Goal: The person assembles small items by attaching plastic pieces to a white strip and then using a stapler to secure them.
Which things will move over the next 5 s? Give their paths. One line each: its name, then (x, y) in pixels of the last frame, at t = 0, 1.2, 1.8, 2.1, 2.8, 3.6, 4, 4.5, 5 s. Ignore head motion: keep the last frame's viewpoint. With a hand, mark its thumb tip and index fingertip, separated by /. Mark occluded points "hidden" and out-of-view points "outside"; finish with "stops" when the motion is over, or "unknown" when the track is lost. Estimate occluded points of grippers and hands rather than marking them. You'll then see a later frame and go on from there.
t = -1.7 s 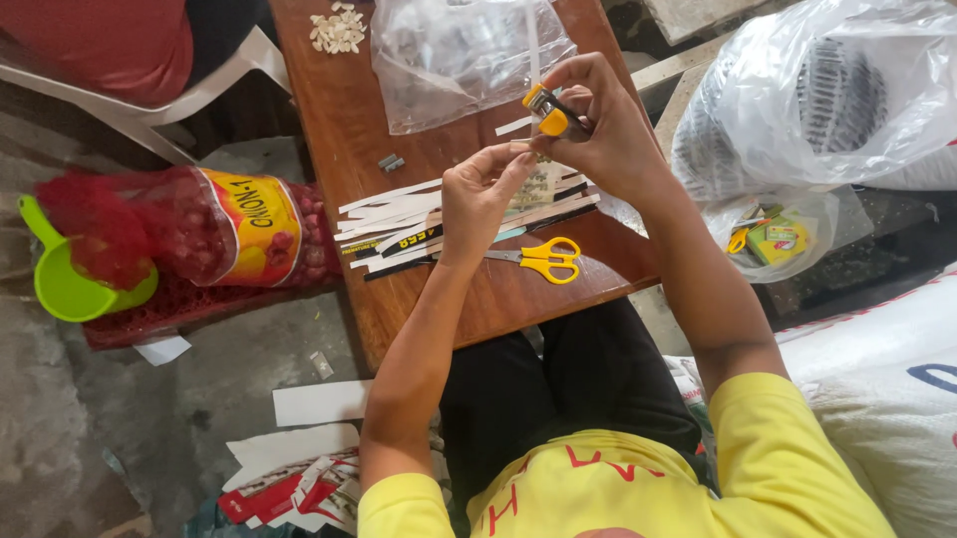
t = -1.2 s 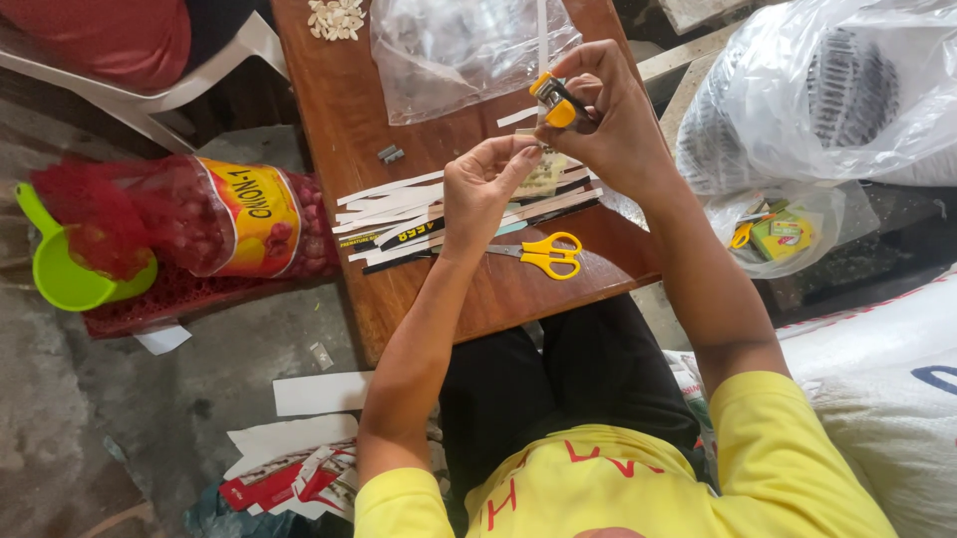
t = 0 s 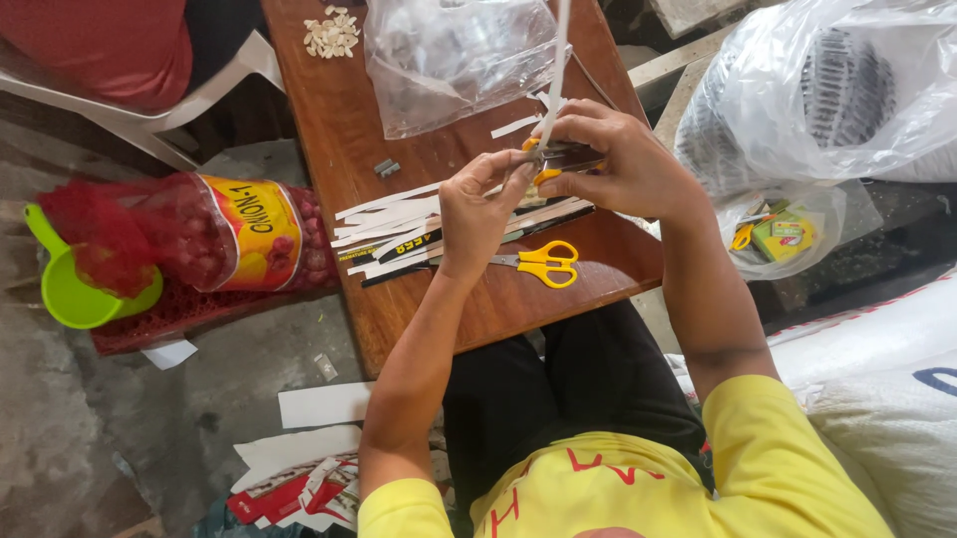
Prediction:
yellow and metal stapler: (565, 161) (594, 195) (611, 240) stops
white strip with attached sachets: (541, 149) (523, 147) (390, 119) (390, 114) (411, 115) (514, 146) (537, 157) (513, 142) (526, 147)
small clear sachet of dark seeds: hidden hidden hidden hidden (512, 68) (517, 114) (522, 135) (555, 104) (530, 145)
left hand: (534, 170)/(532, 154) (519, 163)/(518, 152) (388, 130)/(385, 125) (385, 129)/(382, 124) (411, 127)/(407, 121) (507, 171)/(505, 153) (523, 171)/(521, 160) (508, 159)/(506, 147) (522, 166)/(518, 149)
right hand: (536, 189)/(535, 154) (576, 220)/(587, 181) (557, 108)/(545, 105) (548, 50)/(514, 42) (523, 56)/(520, 53) (534, 101)/(525, 87) (532, 134)/(521, 107) (566, 85)/(566, 85) (520, 126)/(528, 128)

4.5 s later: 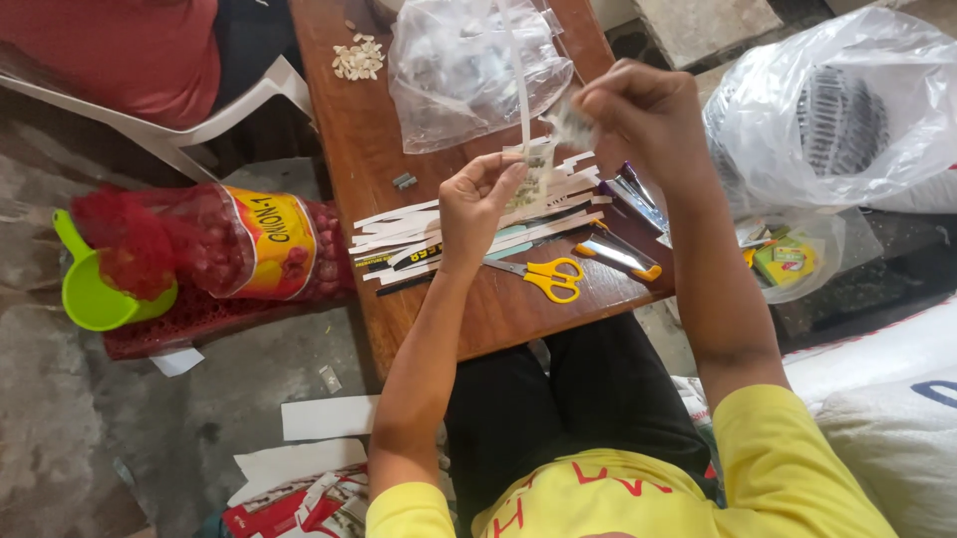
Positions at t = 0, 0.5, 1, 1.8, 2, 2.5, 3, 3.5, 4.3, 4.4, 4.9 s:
yellow and metal stapler: (619, 254) (619, 254) (619, 254) (619, 254) (619, 254) (619, 254) (609, 246) (637, 179) (584, 156) (580, 167) (576, 176)
white strip with attached sachets: (528, 155) (539, 161) (533, 165) (520, 158) (520, 157) (533, 161) (522, 163) (534, 165) (540, 170) (544, 174) (548, 177)
small clear sachet of dark seeds: (568, 120) (544, 157) (534, 164) (524, 161) (524, 160) (536, 164) (526, 163) hidden hidden hidden hidden
left hand: (523, 170)/(521, 160) (535, 177)/(532, 162) (511, 162)/(524, 153) (520, 166)/(518, 157) (518, 164)/(517, 157) (532, 170)/(531, 163) (523, 165)/(519, 157) (535, 170)/(534, 161) (535, 177)/(536, 165) (544, 179)/(543, 166) (544, 184)/(543, 167)
right hand: (579, 103)/(579, 103) (535, 140)/(542, 142) (523, 144)/(537, 148) (542, 137)/(531, 133) (541, 152)/(533, 130) (532, 141)/(537, 141) (597, 262)/(603, 216) (594, 215)/(621, 146) (556, 186)/(558, 141) (552, 196)/(554, 149) (543, 202)/(545, 165)

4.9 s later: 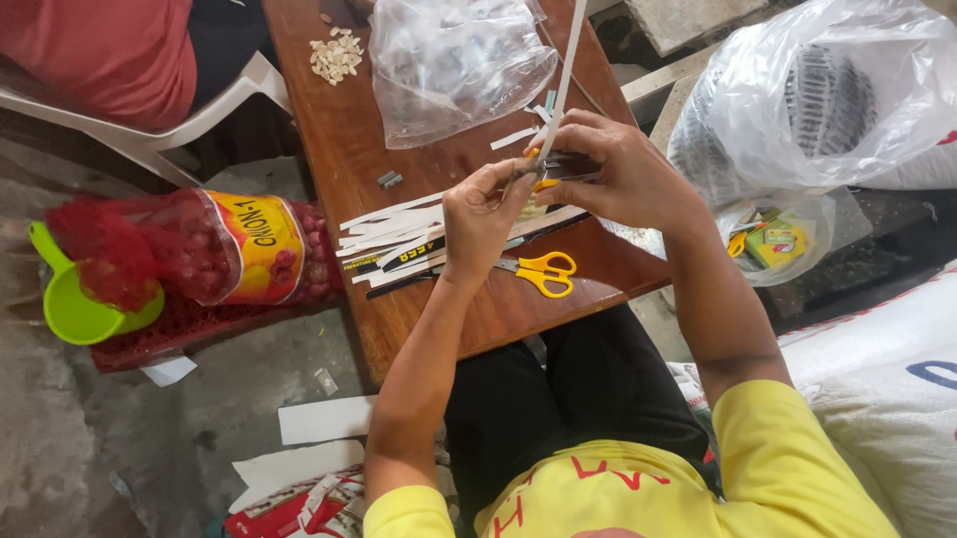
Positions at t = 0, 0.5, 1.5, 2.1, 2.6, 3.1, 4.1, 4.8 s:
yellow and metal stapler: (565, 169) (558, 170) (609, 240) stops
white strip with attached sachets: (537, 172) (534, 172) (374, 130) (382, 127) (487, 162) (522, 160) (525, 160) (532, 161)
small clear sachet of dark seeds: hidden hidden hidden hidden (526, 134) (530, 132) (535, 147) (535, 155)
left hand: (533, 179)/(530, 161) (525, 180)/(525, 161) (369, 139)/(363, 132) (382, 139)/(378, 131) (494, 181)/(494, 175) (517, 178)/(517, 166) (523, 170)/(523, 157) (513, 169)/(523, 154)
right hand: (532, 199)/(533, 160) (528, 194)/(535, 164) (550, 113)/(503, 101) (486, 79)/(487, 73) (522, 130)/(519, 106) (553, 120)/(526, 109) (536, 133)/(541, 121) (529, 141)/(534, 142)

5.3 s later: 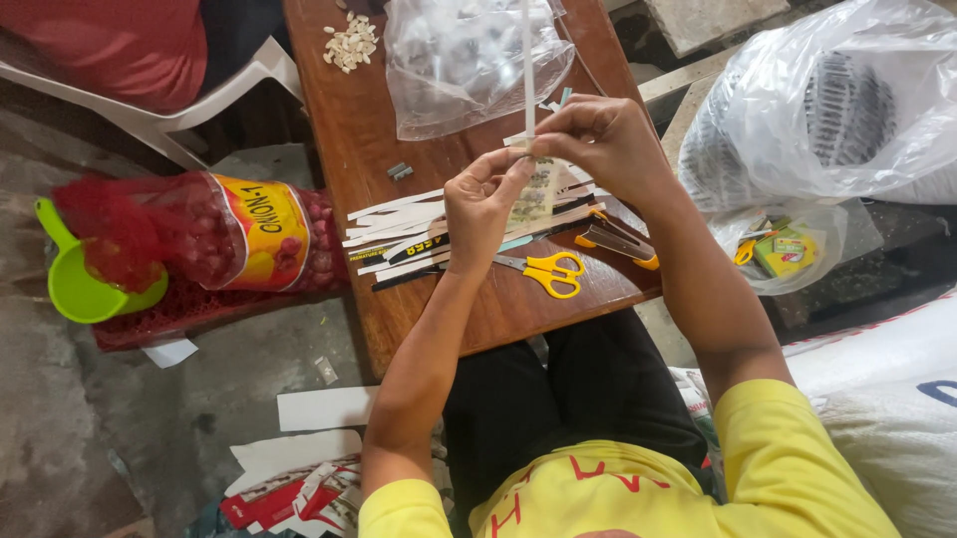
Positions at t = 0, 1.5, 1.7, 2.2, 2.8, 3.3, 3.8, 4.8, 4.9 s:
yellow and metal stapler: (618, 242) (618, 242) (618, 242) (618, 242) (610, 238) (616, 151) (609, 137) (575, 163) (574, 163)
white strip with attached sachets: (531, 158) (527, 154) (522, 149) (528, 156) (519, 150) (547, 163) stops
right hand: (528, 147)/(532, 141) (532, 135)/(528, 129) (545, 116)/(534, 123) (527, 150)/(526, 135) (597, 253)/(598, 211) (591, 187)/(590, 125) (571, 187)/(572, 112) (552, 193)/(558, 147) (548, 194)/(557, 155)

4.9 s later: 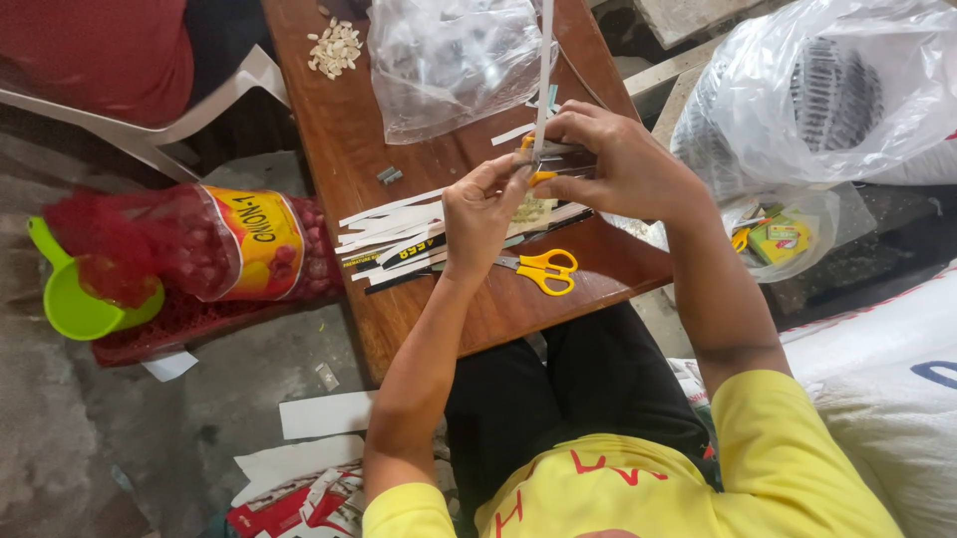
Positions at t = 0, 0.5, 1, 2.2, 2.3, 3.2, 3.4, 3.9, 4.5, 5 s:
yellow and metal stapler: (561, 160) (561, 165) (560, 158) (603, 240) stops
white strip with attached sachets: (535, 164) (536, 168) (535, 166) (369, 121) (372, 121) (437, 130) (459, 142) (506, 176) (536, 164) (537, 165)
small clear sachet of dark seeds: hidden hidden hidden hidden hidden (520, 127) (531, 133) (526, 152) (543, 146) (538, 147)
left hand: (529, 175)/(528, 155) (527, 176)/(527, 157) (526, 176)/(528, 157) (364, 133)/(364, 122) (367, 133)/(366, 123) (438, 140)/(442, 134) (456, 152)/(462, 143) (498, 187)/(507, 179) (526, 183)/(527, 165) (530, 182)/(527, 162)
right hand: (535, 192)/(543, 153) (528, 190)/(537, 158) (525, 183)/(536, 156) (525, 56)/(495, 50) (520, 57)/(502, 71) (524, 125)/(522, 132) (539, 128)/(529, 127) (531, 152)/(528, 154) (547, 127)/(540, 126) (537, 139)/(532, 136)

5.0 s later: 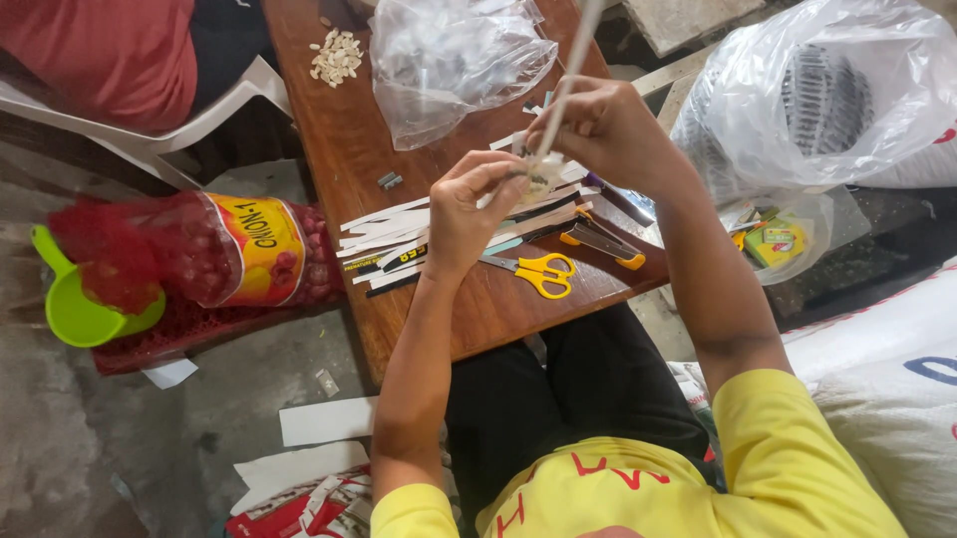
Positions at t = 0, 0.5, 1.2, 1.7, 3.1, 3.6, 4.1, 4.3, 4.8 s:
white strip with attached sachets: (535, 167) (501, 153) (515, 157) (509, 157) (496, 150) stops
small clear sachet of dark seeds: (535, 149) (531, 121) (515, 144) (510, 156) stops
left hand: (528, 184)/(526, 165) (496, 163)/(497, 151) (504, 174)/(511, 158) (510, 165)/(509, 160) (495, 159)/(494, 149) (501, 161)/(498, 153) stops
right hand: (535, 142)/(530, 139) (523, 111)/(528, 104) (501, 138)/(520, 109) (496, 152)/(504, 102) (530, 145)/(522, 102) (527, 139)/(524, 103) (529, 119)/(522, 100) (515, 142)/(520, 102) (517, 144)/(525, 109)

